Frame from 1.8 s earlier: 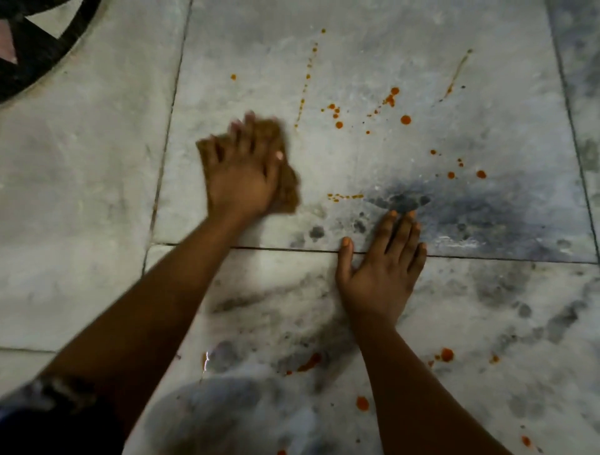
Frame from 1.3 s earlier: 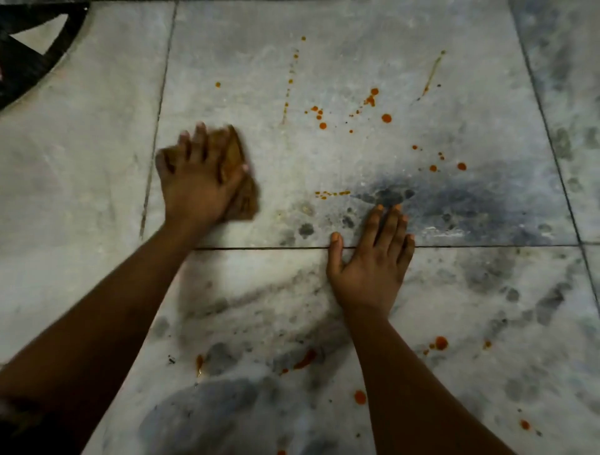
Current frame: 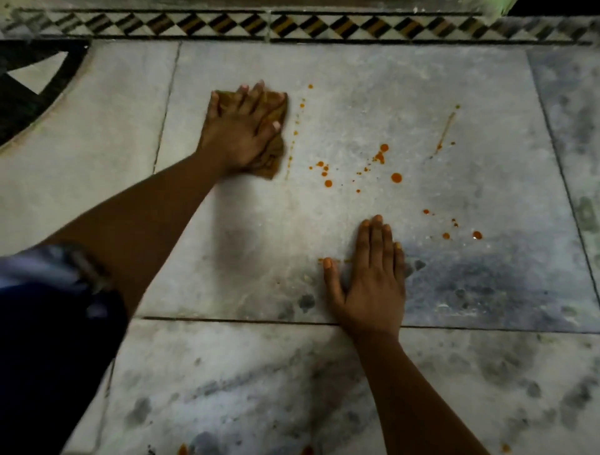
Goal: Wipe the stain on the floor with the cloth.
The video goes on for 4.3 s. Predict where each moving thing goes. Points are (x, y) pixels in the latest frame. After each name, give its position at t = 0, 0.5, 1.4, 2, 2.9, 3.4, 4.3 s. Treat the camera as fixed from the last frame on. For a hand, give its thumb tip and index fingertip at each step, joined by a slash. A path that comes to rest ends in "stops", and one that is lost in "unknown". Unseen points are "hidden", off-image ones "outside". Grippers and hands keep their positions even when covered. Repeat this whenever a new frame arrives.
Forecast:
brown folded cloth: (244, 131) (280, 137) (311, 166) (295, 181) (315, 226) (357, 199) (372, 160)
left hand: (271, 124)/(272, 93) (305, 132)/(315, 105) (341, 154)/(343, 124) (329, 171)/(327, 137) (348, 213)/(331, 176) (393, 195)/(397, 164) (413, 162)/(412, 131)
right hand: (330, 257)/(370, 223) (329, 256)/(367, 221) (329, 254)/(367, 222) (328, 259)/(361, 219) (462, 283)/(515, 252) (463, 281)/(513, 252) (464, 278)/(511, 249)

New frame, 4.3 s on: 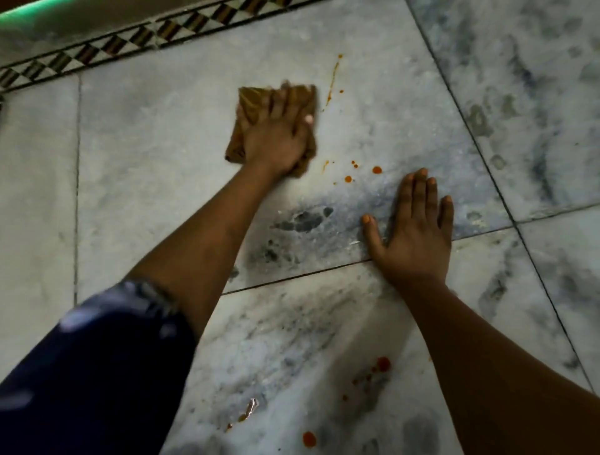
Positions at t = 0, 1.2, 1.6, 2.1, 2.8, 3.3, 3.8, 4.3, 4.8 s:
brown folded cloth: (273, 129) (312, 128) (304, 88) (303, 107) (326, 205) (351, 218) (333, 186) (202, 255) (198, 341)
left hand: (308, 119)/(302, 90) (348, 118)/(349, 91) (337, 69)/(327, 49) (338, 89)/(331, 66) (362, 209)/(369, 173) (391, 224)/(398, 186) (384, 179)/(368, 140) (230, 241)/(205, 212) (201, 319)/(194, 289)
right hand: (369, 213)/(412, 174) (371, 210)/(415, 172) (370, 215)/(415, 178) (370, 209)/(415, 171) (413, 231)/(447, 185) (415, 231)/(449, 186) (412, 229)/(445, 185) (398, 264)/(422, 214) (355, 289)/(384, 238)

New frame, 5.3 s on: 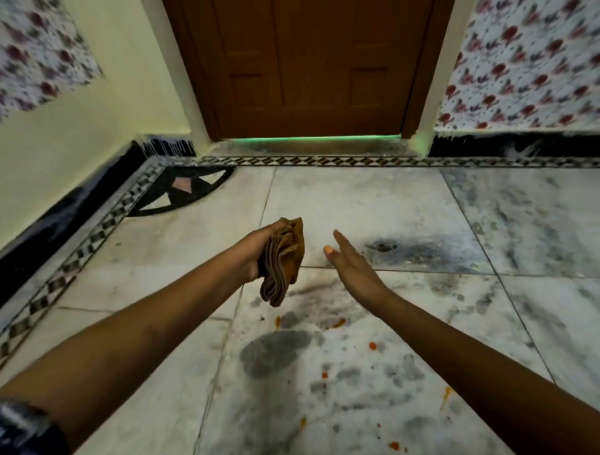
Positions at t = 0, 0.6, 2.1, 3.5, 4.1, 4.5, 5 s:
brown folded cloth: (282, 259) (268, 302) (256, 331) (327, 294) (361, 324) (346, 295) (389, 300)
left hand: (287, 223)/(295, 240) (271, 283)/(266, 272) (278, 332)/(279, 305) (352, 292)/(344, 272) (389, 324)/(379, 301) (368, 290)/(356, 269) (414, 299)/(408, 279)
right hand: (325, 245)/(331, 228) (351, 315)/(360, 291) (341, 339)/(358, 305) (468, 359)/(479, 329) (484, 376)/(494, 348) stops

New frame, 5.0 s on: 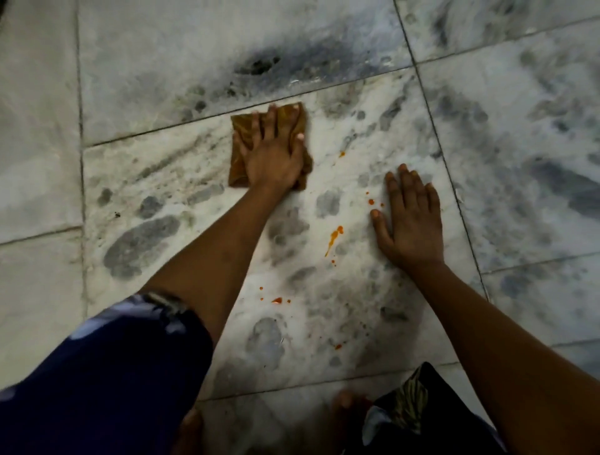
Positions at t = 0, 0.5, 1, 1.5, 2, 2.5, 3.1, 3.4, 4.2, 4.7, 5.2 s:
brown folded cloth: (270, 147) (278, 135) (284, 142) (322, 191) (310, 225) (319, 266) (362, 313) (327, 231) (309, 339) (264, 287) (234, 230)
left hand: (299, 136)/(291, 109) (308, 124)/(302, 95) (318, 138)/(317, 108) (357, 185)/(355, 155) (345, 226)/(344, 188) (357, 269)/(361, 227) (401, 319)/(401, 277) (363, 223)/(351, 187) (351, 348)/(345, 299) (302, 287)/(284, 245) (269, 230)/(250, 189)
right hand: (375, 208)/(392, 173) (375, 209)/(392, 175) (377, 209)/(392, 176) (424, 244)/(448, 210) (423, 247)/(447, 211) (425, 244)/(449, 209) (442, 241)/(456, 205) (426, 247)/(449, 214) (398, 247)/(417, 210) (334, 239)/(341, 202) (326, 240)/(333, 205)

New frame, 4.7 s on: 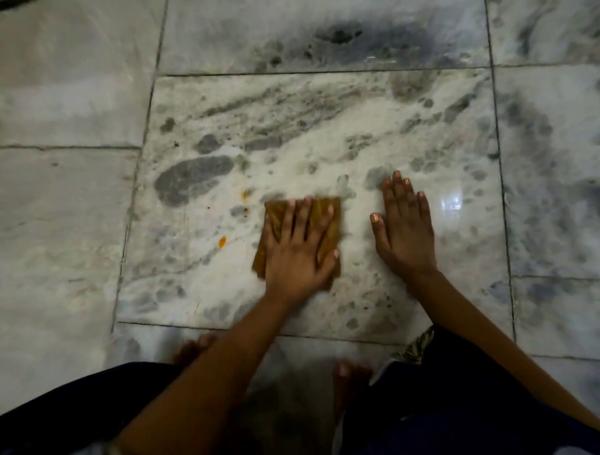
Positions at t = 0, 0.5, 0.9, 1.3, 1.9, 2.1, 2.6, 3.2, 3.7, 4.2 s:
brown folded cloth: (299, 241) (281, 184) (268, 169) (244, 252) (221, 249) (209, 187) (192, 275) (185, 288) (192, 215) (184, 109)
left hand: (335, 249)/(326, 207) (315, 190)/(304, 150) (299, 173)/(291, 137) (256, 271)/(272, 237) (236, 256)/(250, 226) (226, 186)/(230, 160) (214, 291)/(225, 255) (206, 301)/(217, 266) (213, 223)/(218, 190) (208, 102)/(201, 74)
right hand: (375, 212)/(387, 181) (366, 212)/(379, 183) (334, 193)/(345, 159) (303, 212)/(310, 176) (274, 211)/(288, 178) (277, 217)/(290, 184) (274, 213)/(289, 179) (271, 212)/(287, 178) (271, 218)/(287, 182) (270, 218)/(284, 183)

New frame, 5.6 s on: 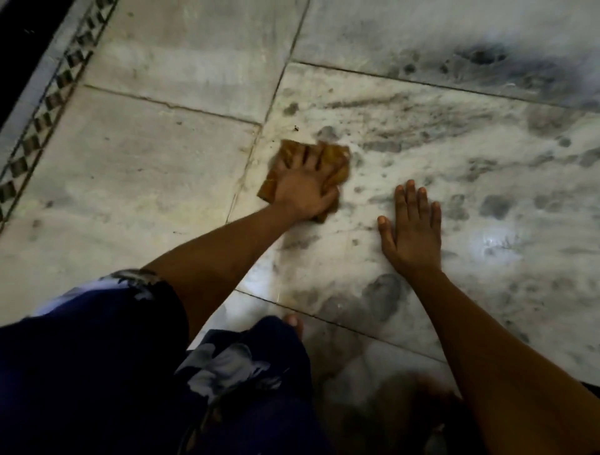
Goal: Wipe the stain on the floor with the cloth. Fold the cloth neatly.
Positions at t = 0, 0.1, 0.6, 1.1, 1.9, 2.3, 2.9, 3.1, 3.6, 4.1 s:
brown folded cloth: (306, 179) (319, 210) (257, 237) (314, 199) (357, 112) (367, 40) hidden hidden hidden hidden
left hand: (340, 187)/(337, 155) (350, 229)/(357, 196) (282, 246)/(289, 215) (315, 182)/(320, 161) (361, 78)/(369, 82) (365, 16)/(381, 14) unknown
right hand: (381, 216)/(401, 186) (382, 215)/(402, 185) (373, 221)/(398, 191) (390, 205)/(406, 178) (450, 124)/(459, 99) (450, 63)/(452, 46) unknown

